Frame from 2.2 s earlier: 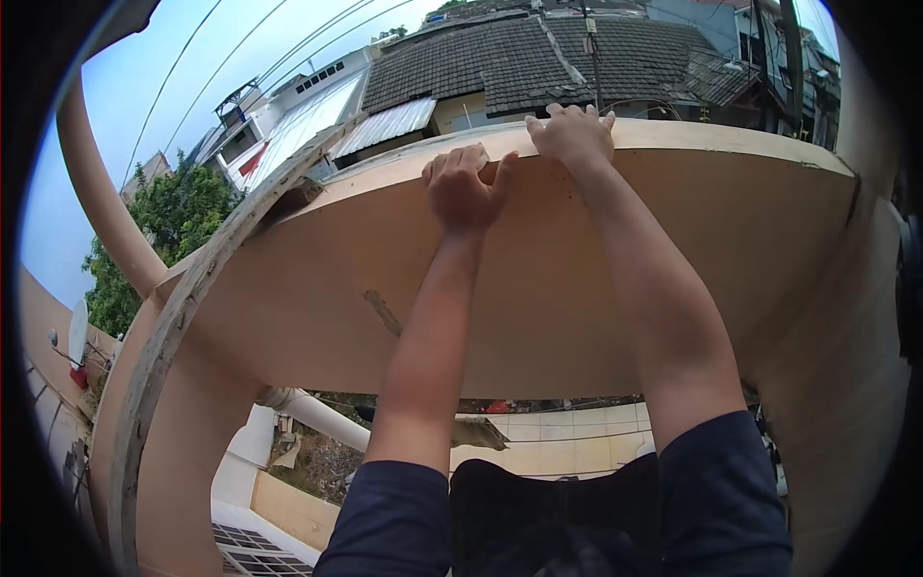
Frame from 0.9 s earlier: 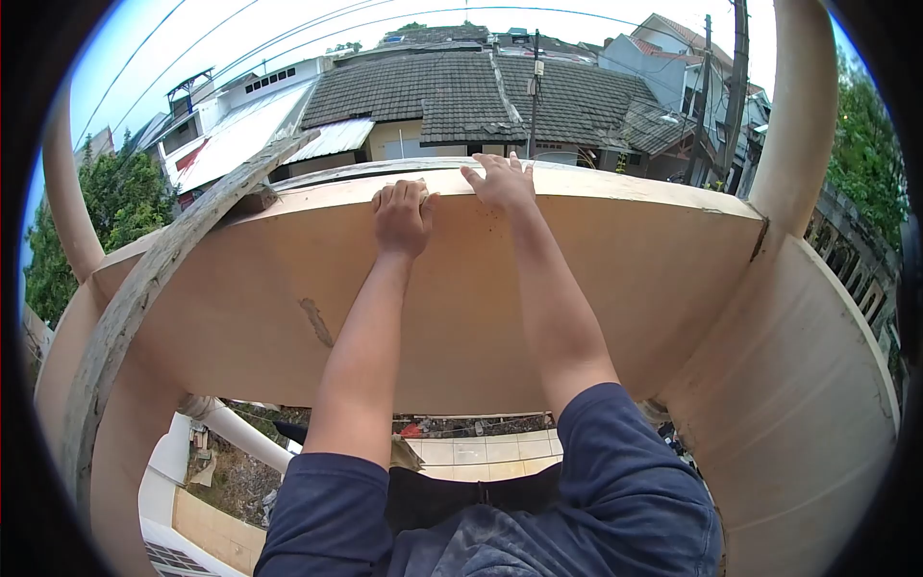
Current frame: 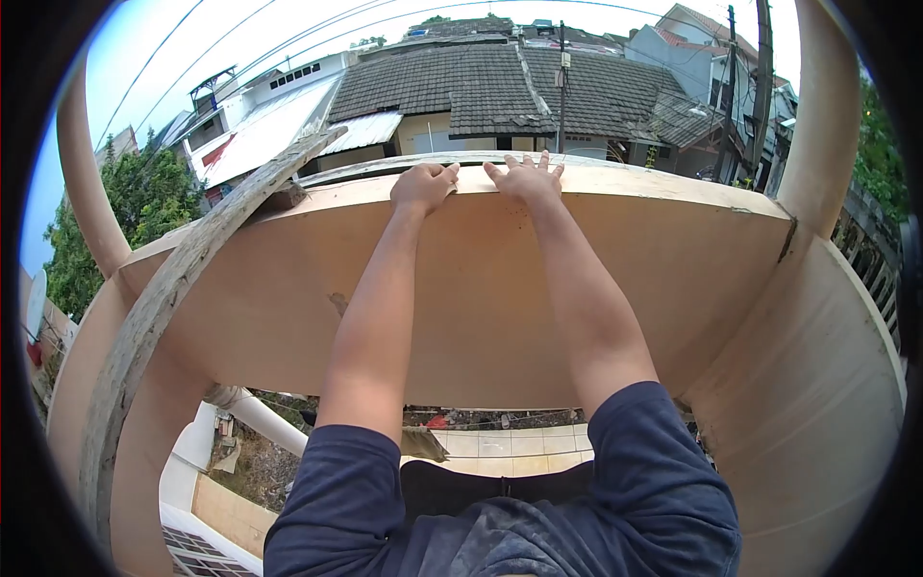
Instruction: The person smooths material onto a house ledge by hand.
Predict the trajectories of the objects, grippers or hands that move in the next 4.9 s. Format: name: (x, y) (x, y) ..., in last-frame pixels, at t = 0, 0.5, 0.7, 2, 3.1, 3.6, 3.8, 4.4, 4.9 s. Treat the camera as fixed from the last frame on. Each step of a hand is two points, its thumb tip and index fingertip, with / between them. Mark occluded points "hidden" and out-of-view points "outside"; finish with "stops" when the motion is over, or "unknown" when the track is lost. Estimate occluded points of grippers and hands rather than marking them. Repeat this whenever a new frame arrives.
left hand: (455, 175)/(450, 182) (445, 176)/(443, 182) (437, 183)/(431, 179) (449, 183)/(420, 177) (466, 188)/(459, 179) (462, 188)/(458, 171) (465, 195)/(467, 179) (454, 172)/(427, 182) (438, 176)/(419, 177)

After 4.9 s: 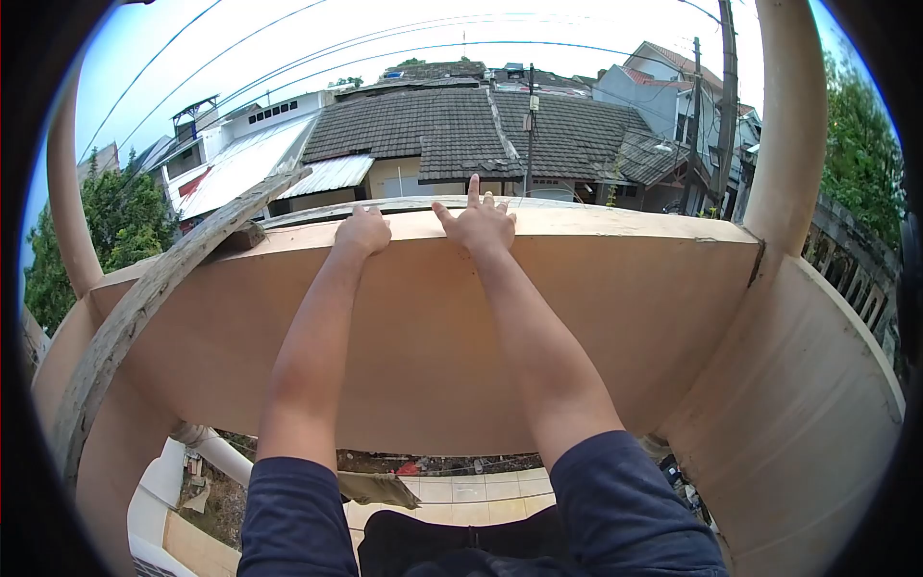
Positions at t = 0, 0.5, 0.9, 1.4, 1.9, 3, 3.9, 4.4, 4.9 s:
left hand: (392, 220)/(375, 222) (406, 218)/(371, 221) (402, 220)/(366, 228) (410, 243)/(388, 224) (407, 248)/(389, 226) (416, 231)/(388, 230) (395, 216)/(367, 229) (427, 235)/(399, 229) (451, 235)/(423, 225)

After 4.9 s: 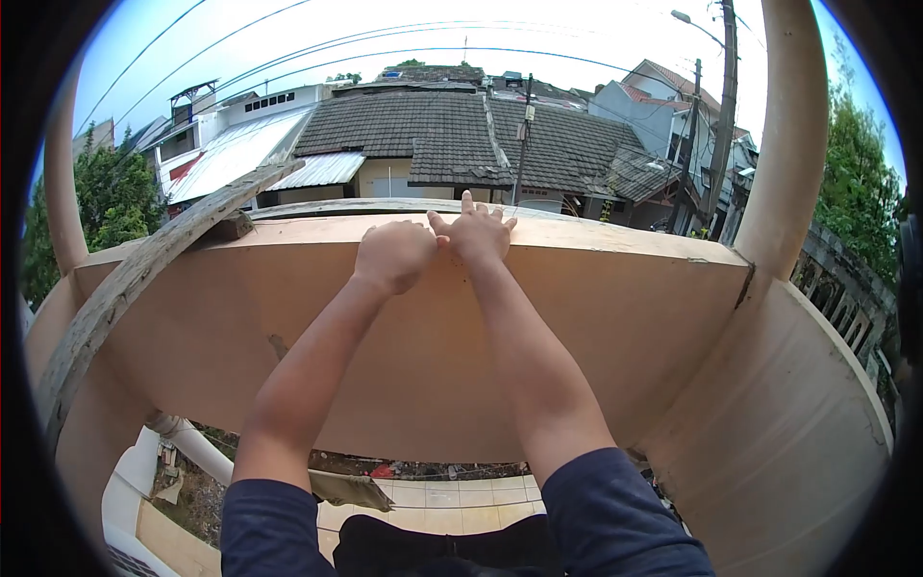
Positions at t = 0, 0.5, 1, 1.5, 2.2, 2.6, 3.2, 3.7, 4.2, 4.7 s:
left hand: (446, 240)/(417, 227) (409, 233)/(396, 232) (403, 253)/(385, 226) (386, 233)/(364, 220) (415, 231)/(377, 237) (399, 231)/(363, 229) (427, 233)/(424, 219) (419, 236)/(409, 224) (425, 228)/(406, 219) (427, 240)/(404, 225)

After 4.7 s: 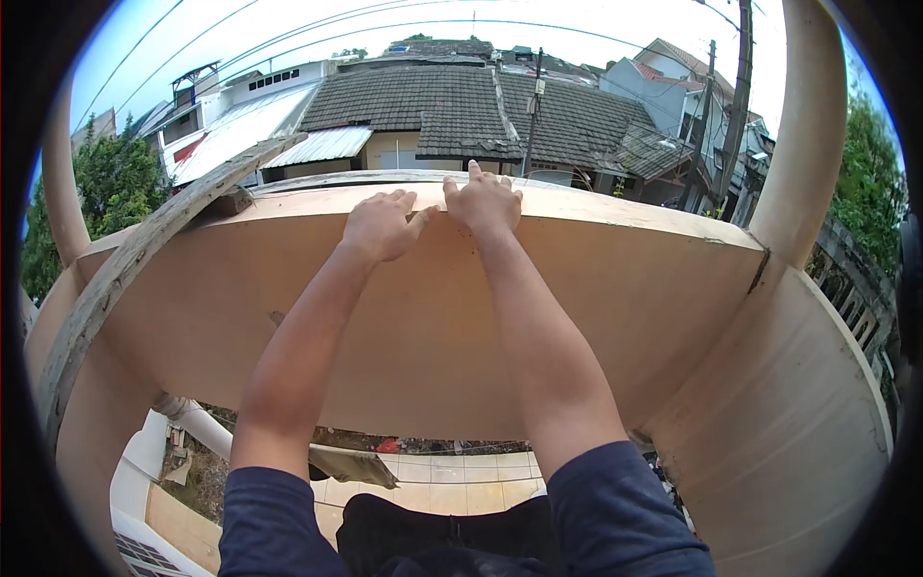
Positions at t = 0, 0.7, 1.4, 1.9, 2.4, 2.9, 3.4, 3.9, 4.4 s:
left hand: (433, 210)/(409, 195) (424, 209)/(406, 199) (433, 198)/(404, 205) (409, 192)/(400, 193) (429, 201)/(421, 190) (424, 196)/(415, 191) (433, 180)/(420, 186) (425, 197)/(418, 194) (425, 208)/(412, 198)

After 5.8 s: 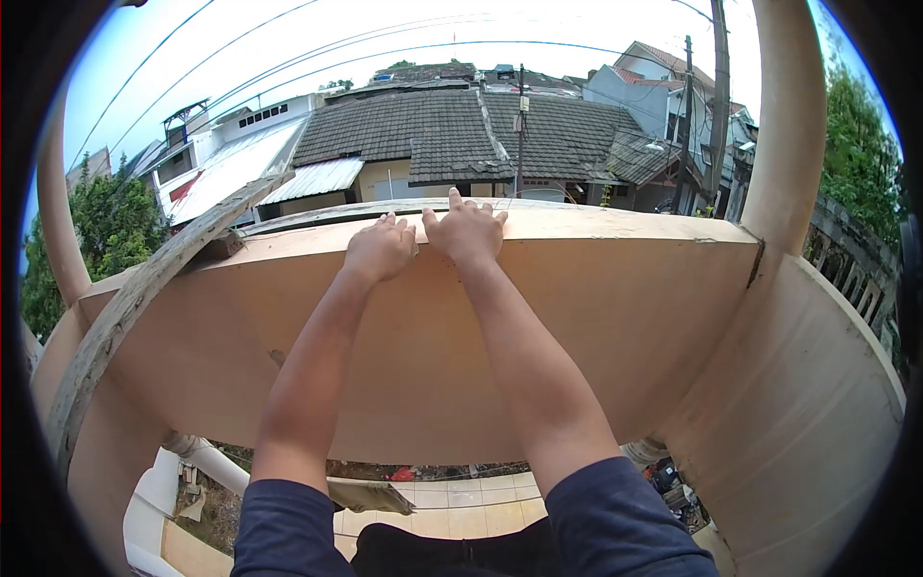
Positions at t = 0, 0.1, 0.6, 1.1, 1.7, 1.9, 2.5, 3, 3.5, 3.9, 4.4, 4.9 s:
left hand: (410, 229)/(401, 229) (411, 232)/(409, 236) (417, 232)/(399, 232) (414, 227)/(400, 247) (419, 244)/(403, 234) (426, 243)/(402, 238) (421, 220)/(396, 241) (423, 236)/(396, 227) (420, 235)/(395, 230) (410, 214)/(397, 221) (416, 236)/(395, 227) (417, 226)/(409, 220)
right hand: (429, 213)/(460, 192) (429, 213)/(459, 192) (427, 215)/(459, 193) (426, 214)/(460, 191) (422, 209)/(465, 182) (425, 205)/(465, 182) (429, 208)/(449, 199) (433, 208)/(449, 215) stops

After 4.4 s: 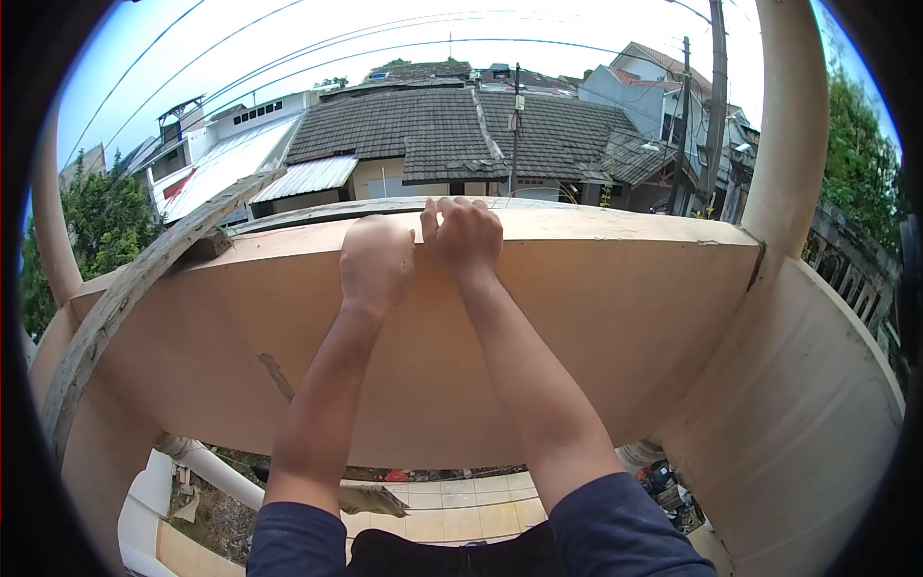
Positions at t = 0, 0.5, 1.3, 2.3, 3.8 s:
left hand: (411, 236)/(388, 226) (412, 225)/(403, 219) (394, 209)/(399, 181) (375, 204)/(376, 174) (436, 218)/(398, 230)
right hand: (433, 203)/(444, 213) (431, 209)/(442, 212) (430, 219)/(440, 202) (367, 224)/(376, 188) (542, 199)/(479, 179)

